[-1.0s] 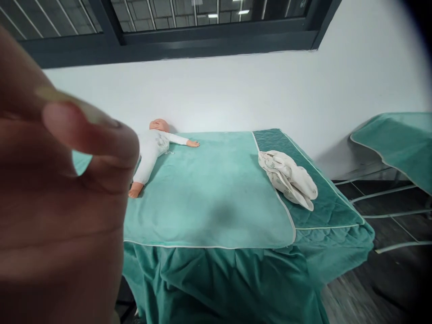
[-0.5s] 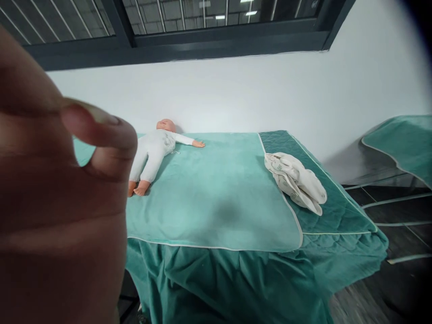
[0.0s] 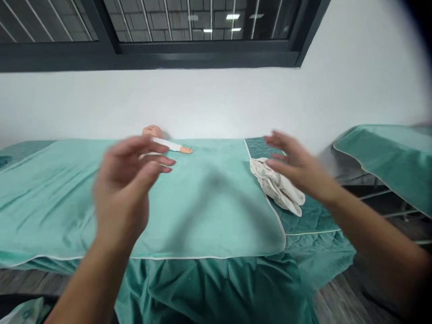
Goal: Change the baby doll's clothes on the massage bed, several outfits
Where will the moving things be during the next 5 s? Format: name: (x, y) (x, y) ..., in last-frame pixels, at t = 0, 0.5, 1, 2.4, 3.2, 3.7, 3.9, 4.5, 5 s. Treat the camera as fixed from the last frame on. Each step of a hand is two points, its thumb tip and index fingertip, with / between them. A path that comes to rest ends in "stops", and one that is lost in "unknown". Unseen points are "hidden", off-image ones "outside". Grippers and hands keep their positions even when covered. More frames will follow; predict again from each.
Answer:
white printed baby shirt: (277, 189) (272, 187) (213, 196) (213, 190) (203, 175) (212, 172) (213, 175) (211, 182) (210, 176)
white printed baby pants: (281, 178) (263, 165) (211, 166) (272, 177) (282, 181) stops
left hand: (167, 163)/(163, 147) (214, 172)/(215, 174) (195, 170)/(196, 167) (188, 169)/(192, 167) (177, 127)/(194, 123) (175, 148)/(172, 152) (183, 149)/(179, 148) (202, 169)/(200, 162) (199, 161)/(192, 153)
right hand: (264, 165)/(265, 145) (262, 165)/(258, 161) (217, 159)/(214, 155) (276, 188)/(280, 176) (238, 148)/(231, 149) (253, 146)/(247, 145) (239, 147)/(237, 146) (216, 169)/(220, 165) (214, 162)/(219, 153)

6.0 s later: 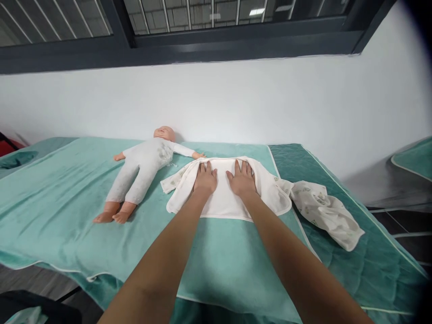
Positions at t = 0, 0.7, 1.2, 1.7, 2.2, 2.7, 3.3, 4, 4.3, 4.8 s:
left hand: (215, 170)/(207, 162) (215, 168)/(209, 161) (215, 168)/(212, 163) (214, 168)/(210, 162) (214, 167)/(210, 162) (213, 168)/(212, 166) (210, 178)/(214, 173) (161, 180)/(165, 171) (171, 180)/(175, 176) (185, 188)/(183, 189)
right hand: (229, 172)/(237, 161) (229, 170)/(238, 162) (234, 169)/(231, 165) (274, 178)/(282, 184) (284, 170)/(286, 162) (243, 170)/(246, 161) (242, 174)/(245, 166) (200, 167)/(197, 162) (195, 171)/(192, 167) (201, 169)/(199, 167)

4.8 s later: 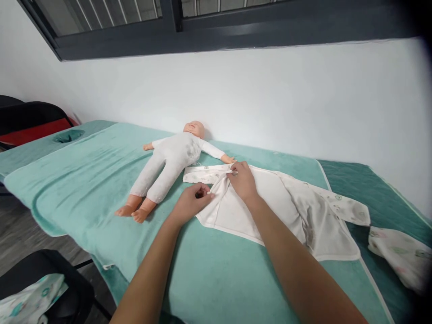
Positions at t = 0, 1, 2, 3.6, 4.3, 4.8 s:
baby doll with white cloth body: (181, 149) (181, 149) (177, 151) (271, 181) (273, 182) (283, 186)
white printed baby shirt: (267, 205) (265, 205) (256, 209) (256, 209) (233, 203) (239, 204)
left hand: (214, 194)/(210, 194) (195, 180)/(193, 176) (158, 158)/(156, 152) (256, 183)/(256, 184) (223, 175)/(221, 177) (211, 169)/(211, 172)
right hand: (232, 173)/(229, 171) (229, 174)/(224, 165) (202, 137)/(209, 132) (283, 145)/(287, 148) (226, 167)/(230, 160) (230, 174)/(237, 172)

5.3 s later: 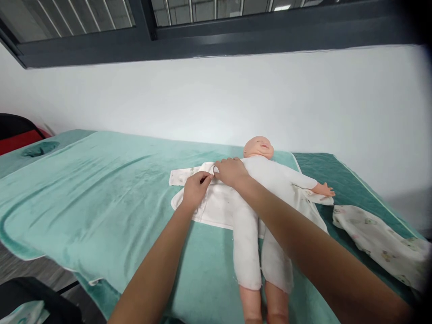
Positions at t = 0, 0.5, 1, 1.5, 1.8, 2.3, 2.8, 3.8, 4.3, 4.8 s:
baby doll with white cloth body: (263, 180) (260, 181) (258, 179) (241, 179) (237, 179) (235, 180) (235, 181) (232, 179) (228, 178) (227, 178)
white printed baby shirt: (223, 202) (221, 198) (221, 197) (229, 177) (225, 169) (219, 174) (227, 180) (227, 180) (272, 202) (276, 199)
left hand: (210, 175)/(212, 179) (199, 174)/(198, 175) (207, 175)/(205, 175) (229, 155)/(227, 159) (242, 187)/(247, 185) (208, 195)/(203, 185) (235, 223)/(239, 225) (278, 176)/(275, 171) (279, 176)/(282, 170) (271, 174)/(275, 168)
right hand: (212, 172)/(218, 168) (290, 153)/(287, 155) (285, 166)/(281, 167) (266, 173)/(262, 166) (259, 179)/(255, 168) (259, 181)/(256, 168) (260, 181)/(256, 169) (295, 166)/(289, 171) (305, 182)/(302, 183) (303, 178)/(309, 180)

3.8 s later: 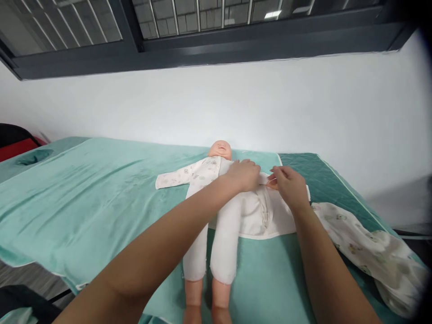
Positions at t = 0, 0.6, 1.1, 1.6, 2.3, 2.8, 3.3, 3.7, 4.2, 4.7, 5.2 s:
white printed baby shirt: (246, 205) (251, 204) (252, 200) (244, 195) (230, 185) (227, 182) (219, 184) (216, 184) (209, 188) (214, 189) (217, 190)
left hand: (258, 178)/(256, 173) (261, 178)/(265, 172) (253, 176)/(258, 170) (251, 178)/(253, 173) (245, 173)/(245, 161) (222, 155)/(227, 153) (220, 159)/(227, 152) (208, 157)/(213, 154) (186, 217)/(192, 207) (188, 221)/(194, 205) (190, 221)/(196, 207)
right hand: (273, 168)/(269, 173) (287, 183)/(285, 183) (284, 179)/(289, 181) unknown

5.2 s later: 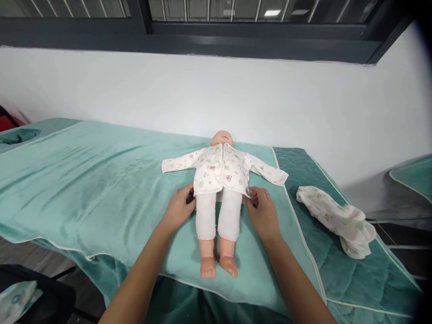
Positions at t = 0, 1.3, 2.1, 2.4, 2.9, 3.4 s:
left hand: (197, 197)/(202, 186) (192, 197)/(192, 198) (187, 186)/(188, 192) stops
right hand: (249, 199)/(247, 189) (258, 207)/(243, 188) (279, 172)/(285, 173) (279, 174)/(284, 171) (281, 175)/(283, 163) (284, 173)/(290, 163)

